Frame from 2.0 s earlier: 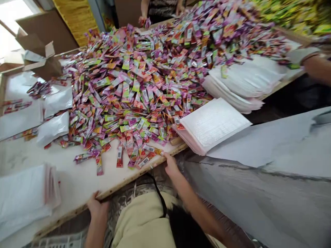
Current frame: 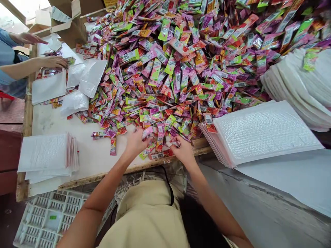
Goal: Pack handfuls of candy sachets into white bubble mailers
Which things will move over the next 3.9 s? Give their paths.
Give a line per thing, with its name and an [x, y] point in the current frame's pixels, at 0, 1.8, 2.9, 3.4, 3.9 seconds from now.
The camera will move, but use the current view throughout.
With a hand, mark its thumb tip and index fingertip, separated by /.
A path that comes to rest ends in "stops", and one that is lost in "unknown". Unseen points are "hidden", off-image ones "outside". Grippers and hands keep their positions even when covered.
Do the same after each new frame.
handful of candy sachets: [172, 140] [182, 135] [179, 141] [176, 123] [150, 128]
handful of candy sachets: [148, 133] hidden [115, 150] [114, 151] [128, 132]
right hand: [169, 142]/[173, 142] [173, 138]/[175, 134] [174, 146]/[176, 142] [169, 128]/[170, 125] [149, 137]/[152, 132]

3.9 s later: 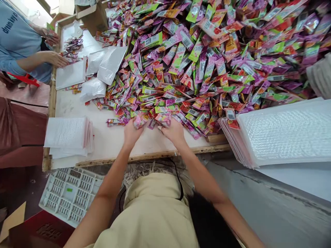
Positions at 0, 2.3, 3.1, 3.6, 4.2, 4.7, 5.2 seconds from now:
handful of candy sachets: [163, 120] [194, 129] [191, 129] [222, 130] [198, 135] [169, 127] [160, 130]
handful of candy sachets: [141, 121] [161, 128] [151, 125] [124, 127] [116, 125] [151, 123] hidden
left hand: [142, 129]/[136, 123] [158, 129]/[159, 128] [148, 128]/[151, 122] [131, 129]/[125, 126] [125, 129]/[118, 125] [157, 128]/[154, 124] [162, 134]/[156, 126]
right hand: [161, 129]/[165, 124] [189, 135]/[194, 135] [187, 134]/[192, 133] [205, 134]/[209, 130] [187, 140]/[194, 139] [162, 128]/[165, 126] [162, 130]/[166, 129]

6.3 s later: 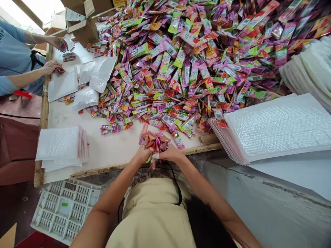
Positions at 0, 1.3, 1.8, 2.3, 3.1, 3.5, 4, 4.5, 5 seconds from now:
handful of candy sachets: [155, 143] hidden [166, 134] [165, 137] [151, 144] [150, 138] hidden hidden hidden
white bubble mailer: [276, 127] [287, 127] hidden [96, 135] [123, 135] [122, 137] [120, 129] [124, 124] [126, 119]

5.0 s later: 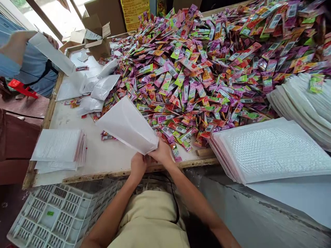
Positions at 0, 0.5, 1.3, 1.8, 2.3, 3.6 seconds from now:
handful of candy sachets: hidden hidden [146, 162] [144, 167] [150, 164] [155, 165]
white bubble mailer: [128, 126] [129, 127] [128, 135] [128, 135] [133, 133] [134, 143]
left hand: [143, 156]/[146, 155] [152, 159]/[149, 150] [148, 153]/[147, 149] [143, 153]/[143, 152] [142, 152]/[144, 150] [157, 173]/[157, 165]
right hand: [149, 151]/[152, 140] [144, 166]/[143, 146] [152, 151]/[148, 147] [148, 153]/[146, 154] unknown

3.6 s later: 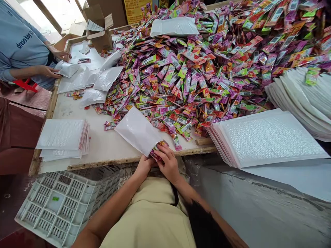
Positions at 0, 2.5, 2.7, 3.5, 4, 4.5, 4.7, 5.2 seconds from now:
white bubble mailer: [137, 132] [149, 141] [148, 143] [151, 143] [150, 142] [148, 145] [149, 145] [148, 148]
left hand: [159, 158]/[159, 152] [148, 155]/[151, 159] [149, 156]/[151, 158] [146, 165]/[153, 155] [143, 167]/[151, 153] [140, 162]/[147, 155] [141, 165]/[148, 154] [139, 169]/[146, 161]
right hand: [158, 157]/[154, 151] [157, 171]/[151, 168] [162, 162]/[150, 153] [146, 173]/[143, 173] [143, 169]/[140, 170] [199, 177]/[198, 178] [205, 162]/[199, 156] [166, 162]/[155, 161]

